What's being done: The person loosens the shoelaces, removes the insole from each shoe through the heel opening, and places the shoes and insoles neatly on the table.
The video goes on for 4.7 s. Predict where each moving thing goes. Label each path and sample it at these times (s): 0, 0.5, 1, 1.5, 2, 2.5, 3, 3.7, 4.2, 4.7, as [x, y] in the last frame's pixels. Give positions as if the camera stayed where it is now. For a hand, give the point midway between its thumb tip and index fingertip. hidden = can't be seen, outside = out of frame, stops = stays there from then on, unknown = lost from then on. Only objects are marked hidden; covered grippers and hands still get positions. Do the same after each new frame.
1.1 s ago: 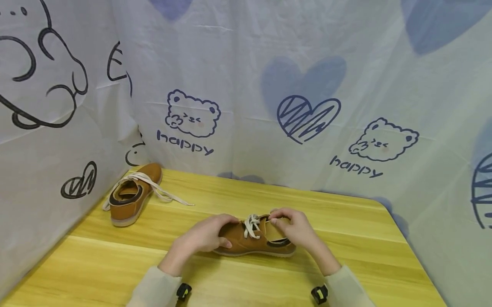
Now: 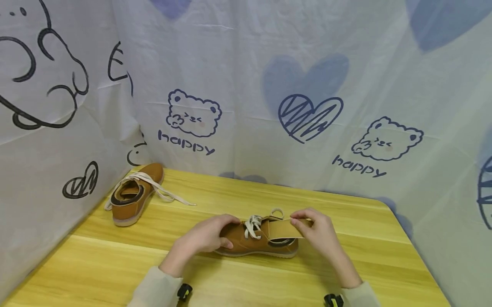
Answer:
right hand: [287, 216] [277, 225] [275, 231] [276, 232] [277, 232] [281, 230] [285, 229] [292, 227] [296, 225] [298, 224]

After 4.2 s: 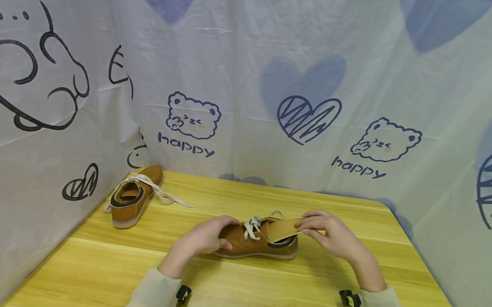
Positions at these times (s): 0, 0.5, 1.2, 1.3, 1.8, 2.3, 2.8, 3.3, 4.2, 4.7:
tan insole: [290, 228] [293, 228] [299, 227] [301, 226] [309, 225] [326, 197] [369, 178] [387, 199] [388, 226] [389, 228]
right hand: [295, 226] [298, 225] [308, 222] [309, 221] [321, 219] [340, 206] [375, 198] [390, 214] [384, 233] [372, 236]

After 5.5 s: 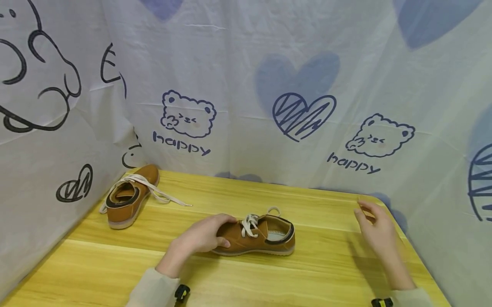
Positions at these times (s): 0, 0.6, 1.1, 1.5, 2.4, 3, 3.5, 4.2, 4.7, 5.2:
brown lace-up shoe: hidden [252, 237] [252, 237] [254, 238] [260, 233] [259, 233] [258, 229] [262, 214] [263, 207] [263, 207]
right hand: [349, 202] [288, 214] [271, 224] [272, 225] [279, 230] [276, 234] [267, 234] [266, 218] [267, 210] [266, 209]

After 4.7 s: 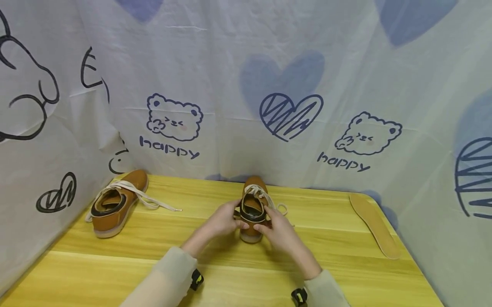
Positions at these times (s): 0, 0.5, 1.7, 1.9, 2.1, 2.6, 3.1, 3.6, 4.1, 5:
brown lace-up shoe: [118, 204] [118, 204] [120, 202] [120, 202] [121, 203] [130, 207] [150, 213] [172, 219] [191, 226] [212, 240]
white shoelace: [131, 188] [131, 188] [131, 188] [131, 186] [132, 187] [144, 190] [162, 194] [182, 198] [196, 205] [203, 234]
left hand: [247, 210] [232, 204] [128, 192] [126, 192] [128, 193] [140, 201] [163, 209] [185, 217] [202, 228] [210, 230]
right hand: [257, 212] [257, 211] [257, 211] [257, 211] [257, 211] [256, 211] [256, 211] [255, 202] [223, 222] [230, 233]

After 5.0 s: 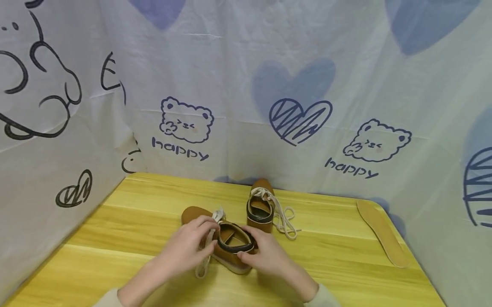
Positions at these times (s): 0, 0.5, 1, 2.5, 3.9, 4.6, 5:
brown lace-up shoe: [221, 240] [242, 255] [258, 259] stops
white shoelace: [212, 234] [236, 250] [258, 251] [257, 253] [258, 248] stops
left hand: [219, 230] [228, 236] [244, 246] stops
right hand: [237, 234] [264, 243] [282, 243] [246, 244] [254, 219] [255, 213] [253, 220]

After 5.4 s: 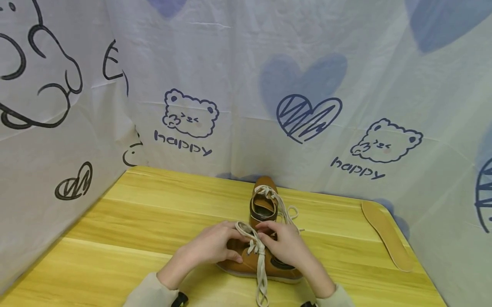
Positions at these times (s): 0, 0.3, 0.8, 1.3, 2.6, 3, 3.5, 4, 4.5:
right hand: [254, 226] [252, 229] [253, 233] [257, 224] [276, 207] [280, 204] [286, 202] [292, 200] [297, 198]

